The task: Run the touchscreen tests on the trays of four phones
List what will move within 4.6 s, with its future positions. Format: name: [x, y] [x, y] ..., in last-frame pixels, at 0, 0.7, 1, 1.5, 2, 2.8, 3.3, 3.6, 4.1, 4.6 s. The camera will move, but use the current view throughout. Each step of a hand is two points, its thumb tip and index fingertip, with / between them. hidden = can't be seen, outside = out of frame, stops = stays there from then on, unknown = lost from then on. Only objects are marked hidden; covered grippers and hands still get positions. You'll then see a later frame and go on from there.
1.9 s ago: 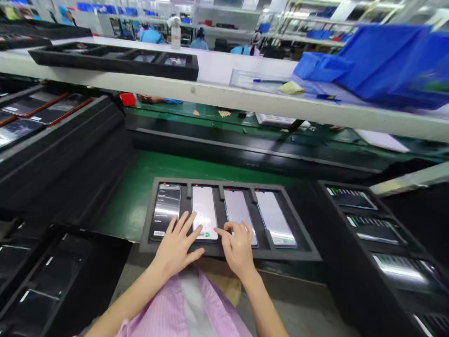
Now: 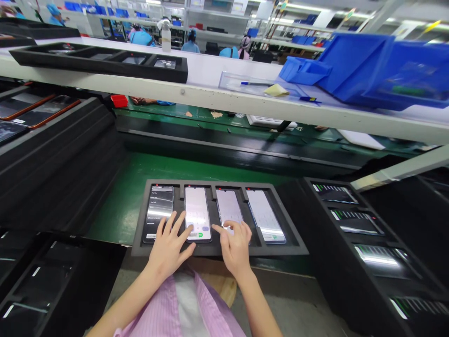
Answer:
left hand: [191, 240]/[192, 228] [232, 250]/[231, 229] [233, 250]/[229, 233] [233, 247]/[229, 228] [232, 248]/[230, 232] [275, 256]/[268, 234] [273, 250]/[268, 229] [272, 249]/[266, 228] [274, 248]/[262, 225] [273, 249]/[265, 233]
right hand: [227, 233]/[214, 227] [257, 234]/[242, 234] [258, 234]/[244, 233] [248, 232]/[234, 228] [258, 235]/[244, 233] [302, 235]/[281, 232] [293, 234]/[276, 230] [293, 233]/[275, 227] [290, 232]/[272, 227] [294, 234]/[276, 231]

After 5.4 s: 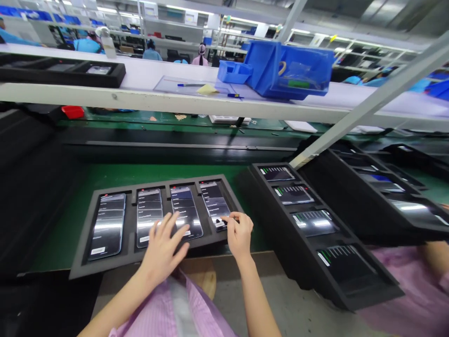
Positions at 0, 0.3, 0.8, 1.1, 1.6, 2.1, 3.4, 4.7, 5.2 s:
left hand: [182, 240]/[187, 227] [86, 234]/[85, 226] [90, 240]/[100, 231] [92, 240]/[103, 230] [93, 240]/[103, 228] [92, 233]/[97, 223] [100, 203]/[93, 195] [93, 225]/[86, 213] [96, 222]/[94, 208]
right hand: [231, 221]/[219, 219] [202, 221]/[193, 219] [185, 220]/[178, 220] [159, 223]/[153, 224] [220, 211]/[214, 209] [222, 210]/[214, 210] [157, 205]/[155, 201] [233, 217]/[224, 213] [211, 197]/[208, 194]

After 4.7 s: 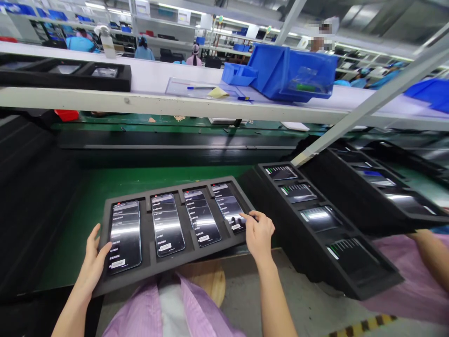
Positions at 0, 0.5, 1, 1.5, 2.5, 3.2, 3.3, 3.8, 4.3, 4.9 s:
left hand: [108, 237]/[97, 224] [112, 234]/[106, 218] [108, 230]/[116, 221] [110, 228]/[119, 220] [113, 260]/[99, 225] [112, 244]/[100, 223] [114, 242]/[104, 222] [108, 237]/[117, 222] [110, 235]/[119, 224] [107, 233]/[111, 219]
right hand: [250, 220]/[239, 216] [226, 200]/[221, 197] [181, 211]/[175, 206] [178, 215]/[172, 208] [177, 243]/[166, 244] [229, 233]/[220, 230] [242, 230]/[233, 227] [197, 218]/[189, 217] [173, 215]/[168, 213] [214, 207]/[208, 204]

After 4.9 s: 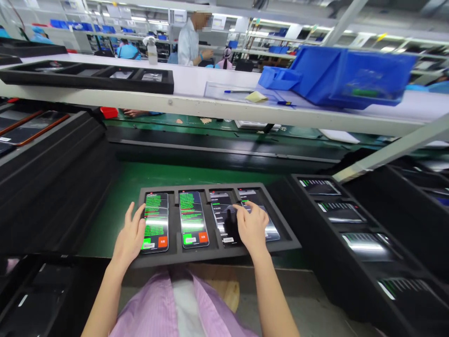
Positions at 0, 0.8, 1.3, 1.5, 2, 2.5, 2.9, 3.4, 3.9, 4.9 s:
left hand: [142, 217]/[144, 206] [143, 236]/[137, 211] [141, 235]/[138, 213] [142, 234]/[137, 212] [143, 226]/[149, 217] [145, 226]/[148, 215] [144, 224]/[145, 215] [143, 226]/[140, 213] unknown
right hand: [241, 210]/[233, 207] [275, 238]/[262, 235] [235, 244]/[224, 239] [219, 245]/[208, 237] [200, 226]/[194, 223] [208, 218]/[202, 212] [233, 218]/[228, 213] [263, 222]/[255, 216] [275, 242]/[261, 237] [262, 218]/[254, 210]

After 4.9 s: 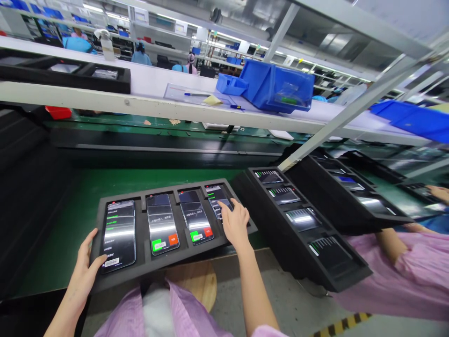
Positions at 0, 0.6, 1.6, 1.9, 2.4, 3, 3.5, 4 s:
left hand: [105, 248]/[95, 228] [106, 249]/[94, 228] [103, 251]/[97, 230] [100, 244]/[91, 226] [110, 246]/[93, 221] [104, 241]/[92, 222] [104, 239]/[93, 221] [104, 236]/[93, 220]
right hand: [226, 211]/[219, 204] [240, 224]/[229, 224] [171, 252]/[162, 246] [167, 240]/[161, 240] [172, 234]/[165, 233] [207, 224]/[197, 223] [213, 224]/[203, 224] [231, 218]/[222, 215]

